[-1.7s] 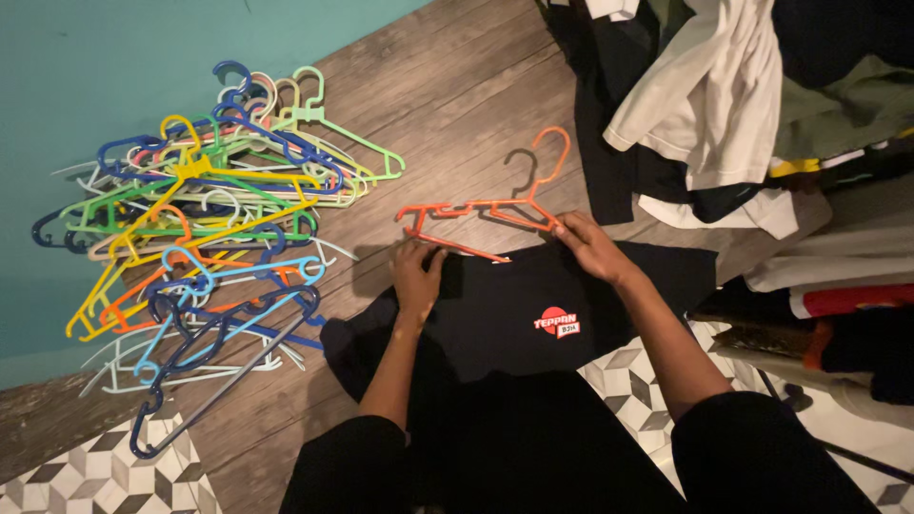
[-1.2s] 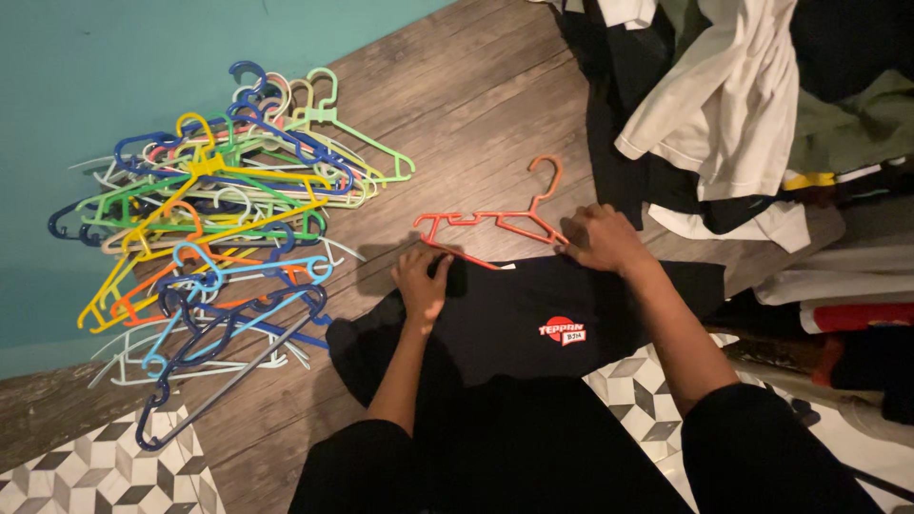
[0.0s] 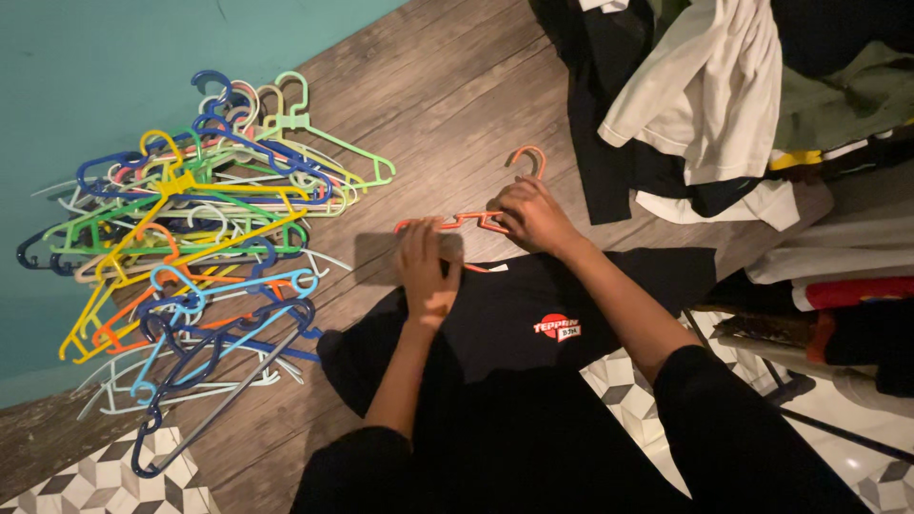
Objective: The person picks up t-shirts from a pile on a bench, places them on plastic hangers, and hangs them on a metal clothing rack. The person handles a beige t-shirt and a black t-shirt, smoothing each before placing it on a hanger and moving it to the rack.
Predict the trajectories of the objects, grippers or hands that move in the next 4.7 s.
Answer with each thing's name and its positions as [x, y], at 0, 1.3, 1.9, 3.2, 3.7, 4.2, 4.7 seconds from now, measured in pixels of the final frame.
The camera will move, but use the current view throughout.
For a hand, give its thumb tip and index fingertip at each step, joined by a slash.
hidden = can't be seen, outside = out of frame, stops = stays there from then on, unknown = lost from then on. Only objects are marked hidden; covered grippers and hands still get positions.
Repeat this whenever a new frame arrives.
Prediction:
orange plastic hanger: [510, 217] [498, 218] [488, 232] [539, 221] [559, 223] [581, 229] [570, 237]
left hand: [456, 254]/[431, 222] [458, 238]/[471, 219] [450, 248]/[460, 235] [431, 289]/[428, 279] [431, 275]/[423, 270] [416, 266]/[416, 261] [411, 261]/[411, 256]
right hand: [496, 221]/[494, 211] [555, 228]/[557, 227] [554, 224]/[557, 223] [515, 238]/[522, 227] [532, 238]/[524, 226] [554, 248]/[544, 237] [552, 257]/[537, 246]

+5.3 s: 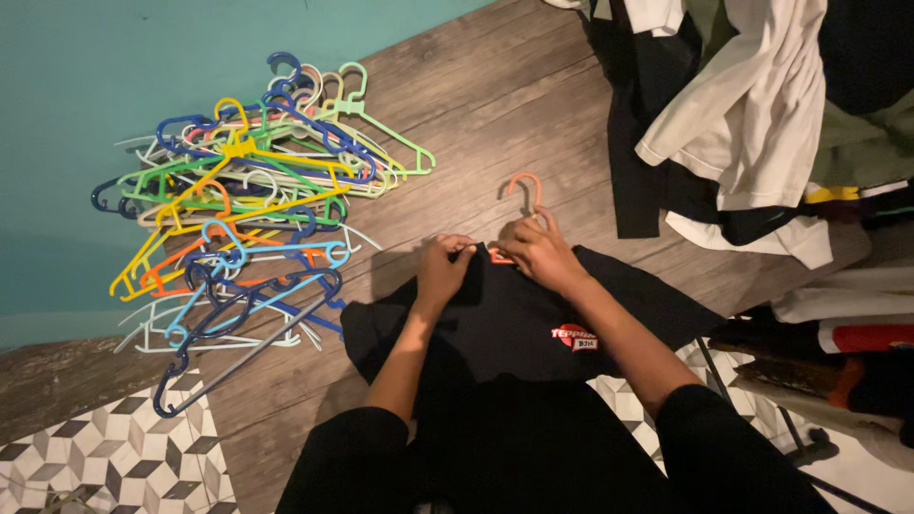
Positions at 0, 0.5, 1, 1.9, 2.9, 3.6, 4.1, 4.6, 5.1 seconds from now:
orange plastic hanger: [528, 236] [512, 228] [513, 222] [509, 225] [532, 275] [558, 389] outside outside outside
black t-shirt with red logo: [520, 328] [528, 319] [528, 314] [525, 318] [514, 368] [478, 445] outside outside outside
left hand: [474, 247]/[471, 242] [478, 252]/[469, 245] [478, 246]/[469, 240] [475, 250]/[468, 244] [482, 299]/[478, 284] [491, 393]/[492, 372] [594, 505]/[601, 480] outside/[686, 497] outside
right hand: [509, 255]/[495, 245] [555, 229]/[560, 209] [579, 238]/[578, 227] [577, 247]/[580, 228] [601, 315]/[609, 306] [602, 446]/[616, 418] outside outside outside

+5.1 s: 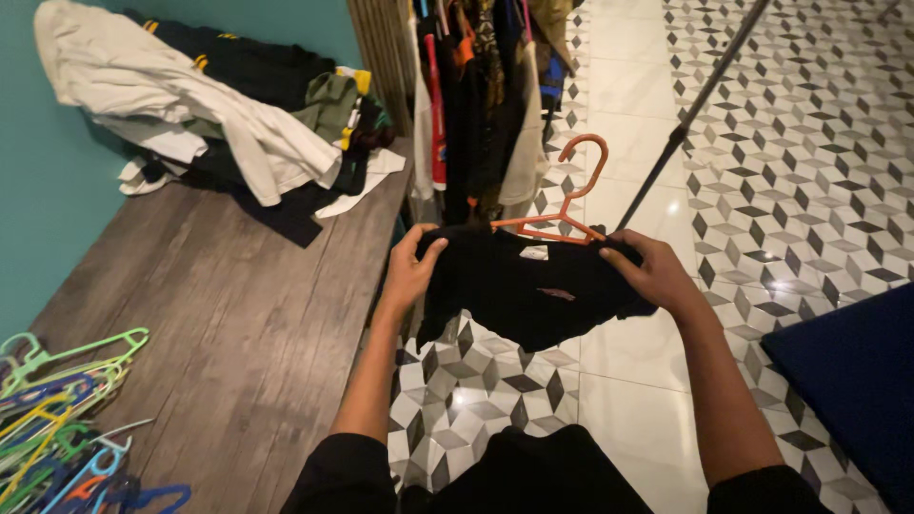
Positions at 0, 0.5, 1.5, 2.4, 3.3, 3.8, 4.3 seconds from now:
orange plastic hanger: [563, 216] [593, 199] [519, 231] [503, 252] [552, 284] [610, 232] [615, 201]
black t-shirt with red logo: [526, 288] [541, 270] [512, 311] [483, 331] [530, 350] [602, 324] [613, 258]
left hand: [443, 242]/[439, 234] [431, 251]/[427, 241] [451, 251]/[449, 239] [438, 271]/[436, 258] [471, 281]/[470, 266] [570, 281]/[560, 260] [663, 316]/[625, 271]
right hand: [606, 254]/[607, 247] [646, 234]/[653, 222] [573, 265]/[582, 251] [600, 305]/[609, 284] [615, 351]/[607, 349] [672, 303]/[656, 298] [649, 269]/[632, 263]

